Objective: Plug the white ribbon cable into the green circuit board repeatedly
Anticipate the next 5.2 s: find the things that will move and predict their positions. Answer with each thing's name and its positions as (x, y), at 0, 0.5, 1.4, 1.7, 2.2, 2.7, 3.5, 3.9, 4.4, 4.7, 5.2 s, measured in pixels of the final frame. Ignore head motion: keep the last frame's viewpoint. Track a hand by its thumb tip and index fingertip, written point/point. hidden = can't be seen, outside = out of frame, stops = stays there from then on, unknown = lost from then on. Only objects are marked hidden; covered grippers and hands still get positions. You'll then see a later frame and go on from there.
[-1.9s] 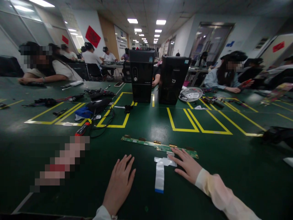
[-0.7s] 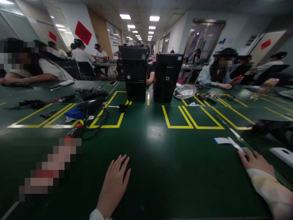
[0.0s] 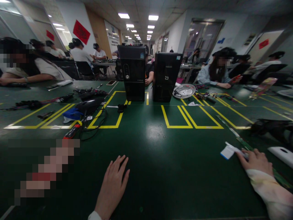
white ribbon cable: (231, 150) (210, 151) (116, 179) (118, 176) stops
long green circuit board: (243, 142) (243, 142) (243, 142) (243, 142) (239, 138) (228, 144) (214, 152) (194, 146) (148, 144) (142, 144) (139, 145)
left hand: (129, 172)/(129, 158) (129, 171)/(129, 158) (110, 167)/(113, 158) (116, 169)/(114, 158) (114, 169)/(113, 158) (113, 168)/(112, 158) (114, 169)/(113, 158) stops
right hand: (238, 151)/(243, 151) (215, 154)/(212, 148) (126, 182)/(122, 168) (144, 164)/(138, 155) (242, 142)/(248, 142) unknown

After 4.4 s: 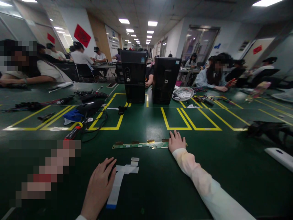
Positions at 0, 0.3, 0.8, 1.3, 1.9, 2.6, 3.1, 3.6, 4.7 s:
white ribbon cable: (119, 178) (119, 178) (119, 178) (127, 173) (141, 167) (142, 163) (142, 163) (142, 162) (143, 167)
long green circuit board: (149, 145) (144, 145) (142, 145) stops
left hand: (115, 170)/(115, 160) (116, 170)/(116, 159) (116, 170)/(116, 159) (131, 177)/(134, 165) (157, 174)/(157, 160) (160, 171)/(158, 157) (159, 171)/(158, 156) (158, 166)/(158, 156) (117, 173)/(117, 159)
right hand: (171, 139)/(171, 132) (165, 140)/(165, 132) (170, 141)/(166, 135) (170, 153)/(164, 144) (164, 157)/(159, 148) (163, 158)/(158, 149) (163, 158)/(158, 150) (163, 158)/(158, 150) (161, 158)/(154, 152)

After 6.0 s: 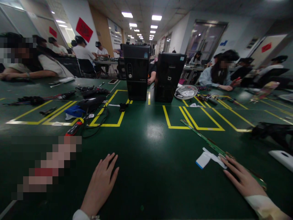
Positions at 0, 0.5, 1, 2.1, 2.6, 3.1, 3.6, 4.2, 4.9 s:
white ribbon cable: (207, 156) (216, 148) (224, 140) (223, 134) (223, 134) (221, 138) (219, 143) (164, 157) (129, 170)
long green circuit board: (216, 149) (229, 145) (240, 142) (237, 136) stops

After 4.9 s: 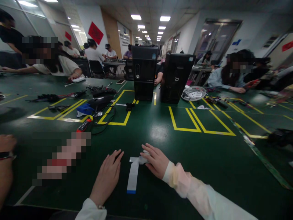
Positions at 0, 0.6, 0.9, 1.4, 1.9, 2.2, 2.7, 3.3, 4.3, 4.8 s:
white ribbon cable: (134, 169) (134, 168) (134, 168) (134, 168) (134, 168) (134, 168) (134, 168) (134, 168) (140, 161) (140, 161)
long green circuit board: (249, 142) (251, 148) (252, 151) (208, 145) (189, 143) (175, 142) (156, 143) (142, 143) stops
left hand: (120, 163)/(123, 152) (122, 164)/(123, 152) (122, 164)/(123, 152) (122, 164)/(123, 152) (123, 164)/(123, 152) (123, 164)/(123, 152) (123, 164)/(123, 152) (123, 164)/(124, 153) (158, 171)/(157, 157) (159, 169)/(157, 156)

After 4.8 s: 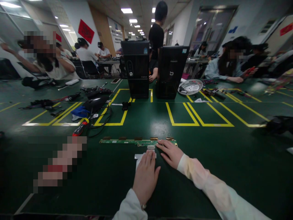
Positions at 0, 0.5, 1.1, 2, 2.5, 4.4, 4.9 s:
white ribbon cable: (139, 160) (139, 160) (139, 157) (141, 162) (141, 162) hidden (232, 131)
long green circuit board: (138, 142) (138, 143) (138, 142) (136, 142) (134, 142) hidden (251, 136)
left hand: (158, 166)/(155, 153) (157, 164)/(156, 152) (154, 162)/(156, 151) (120, 169)/(121, 157) (123, 165)/(124, 153) stops

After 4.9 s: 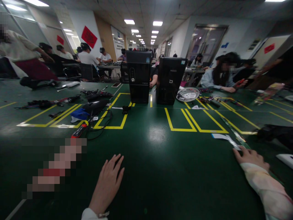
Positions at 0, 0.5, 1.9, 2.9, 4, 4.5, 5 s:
white ribbon cable: (227, 137) (227, 137) (162, 159) (134, 175) stops
long green circuit board: (244, 143) (244, 143) (242, 140) (242, 140) (241, 138) (223, 140) (203, 139)
right hand: (234, 146)/(240, 147) (233, 145)/(238, 145) (175, 159)/(169, 152) (149, 175)/(142, 162) (230, 141)/(234, 141) (218, 142)/(222, 138) (205, 145)/(201, 139)

